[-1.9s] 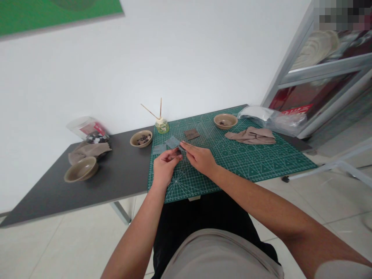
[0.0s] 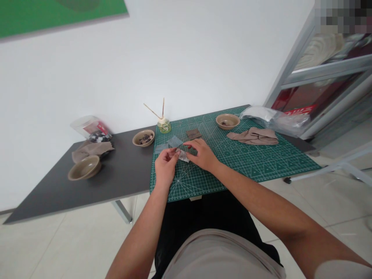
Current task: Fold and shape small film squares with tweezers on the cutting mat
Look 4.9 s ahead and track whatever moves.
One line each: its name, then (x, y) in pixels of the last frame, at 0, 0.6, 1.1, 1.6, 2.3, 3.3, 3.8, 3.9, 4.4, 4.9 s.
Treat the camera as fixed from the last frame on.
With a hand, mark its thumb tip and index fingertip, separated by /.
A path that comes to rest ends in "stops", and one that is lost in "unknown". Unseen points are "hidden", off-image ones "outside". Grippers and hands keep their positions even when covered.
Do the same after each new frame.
small silvery film square: (183, 156) (185, 156) (186, 164) stops
dark tweezers: (176, 152) (193, 150) (192, 159) (191, 161) (192, 161) (196, 150) (196, 150) (196, 149) (196, 153) (193, 159)
left hand: (180, 152)/(177, 149) (184, 162)/(187, 152) (185, 165)/(187, 157) (184, 165)/(187, 157) (188, 168)/(186, 158) stops
right hand: (187, 153)/(183, 145) (189, 152)/(190, 149) (189, 163)/(187, 160) (188, 165)/(188, 164) (189, 166)/(188, 165) (190, 156)/(189, 152) (193, 154)/(190, 150) (193, 154)/(190, 149) (191, 158)/(196, 154) (187, 167)/(187, 163)

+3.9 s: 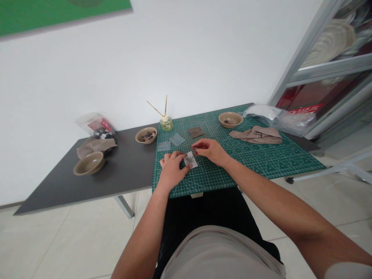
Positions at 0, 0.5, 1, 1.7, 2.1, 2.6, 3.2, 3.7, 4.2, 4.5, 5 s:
dark tweezers: (198, 147) (199, 151) (195, 157) (196, 161) (196, 161) (197, 161) (198, 157) (196, 155) (194, 156) (196, 158) (198, 154)
right hand: (195, 152)/(192, 147) (193, 155)/(198, 152) (189, 165)/(189, 161) (191, 165)/(189, 165) (192, 165)/(190, 166) (192, 166)/(192, 166) (193, 163)/(193, 163) (191, 159)/(191, 159) (189, 160)/(188, 161) (190, 165)/(191, 165) (192, 159)/(192, 159)

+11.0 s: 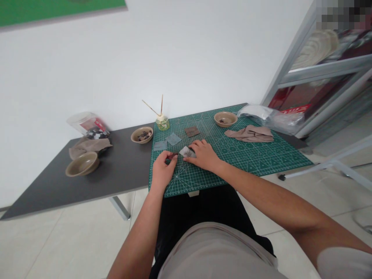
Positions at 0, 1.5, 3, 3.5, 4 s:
small silvery film square: (186, 152) (184, 145) (180, 148) stops
dark tweezers: (173, 156) (192, 145) hidden hidden hidden
left hand: (176, 156)/(176, 158) (178, 150)/(177, 150) (179, 153)/(178, 156) stops
right hand: (184, 158)/(189, 150) (189, 148)/(190, 151) (185, 154)/(176, 148) stops

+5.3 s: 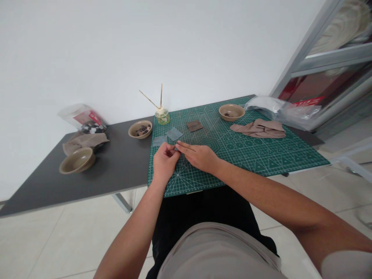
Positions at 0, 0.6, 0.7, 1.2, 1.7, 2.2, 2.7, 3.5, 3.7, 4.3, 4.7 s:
small silvery film square: (176, 147) (177, 147) (177, 147) (181, 144) (178, 145) (177, 146) (177, 146) (178, 147) (178, 147) (181, 145) (186, 140)
left hand: (179, 150)/(173, 154) (179, 151)/(176, 154) (179, 151)/(176, 154) (179, 147)/(174, 143) (181, 151)/(176, 152) (179, 151)/(176, 156) (180, 151)/(175, 156) (179, 151)/(176, 156) (179, 152)/(176, 156) (178, 149)/(174, 152) (180, 147)/(178, 144)
right hand: (185, 153)/(174, 147) (186, 153)/(175, 145) (186, 153)/(175, 146) (188, 149)/(178, 141) (186, 151)/(176, 143) (185, 153)/(176, 145) (185, 153)/(175, 145) (185, 153)/(176, 145) (185, 153)/(176, 145) (187, 150)/(179, 142) (191, 143)/(183, 137)

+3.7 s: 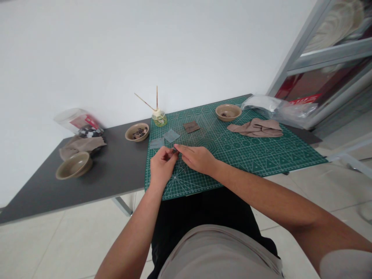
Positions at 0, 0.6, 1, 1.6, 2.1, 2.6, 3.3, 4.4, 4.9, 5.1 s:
small silvery film square: (175, 149) (178, 147) (183, 142) (175, 148) stops
dark tweezers: hidden hidden (191, 145) (186, 148) stops
left hand: (176, 154)/(173, 158) (174, 151)/(170, 155) (176, 149)/(174, 146) (179, 153)/(173, 148) (179, 152)/(177, 149) stops
right hand: (182, 155)/(172, 147) (184, 152)/(176, 144) (187, 145)/(180, 139) (183, 149)/(177, 148) (181, 152)/(177, 150) (180, 151)/(178, 150) (179, 152)/(180, 152) (179, 153)/(178, 152) (178, 154)/(180, 154) (179, 153)/(177, 151)

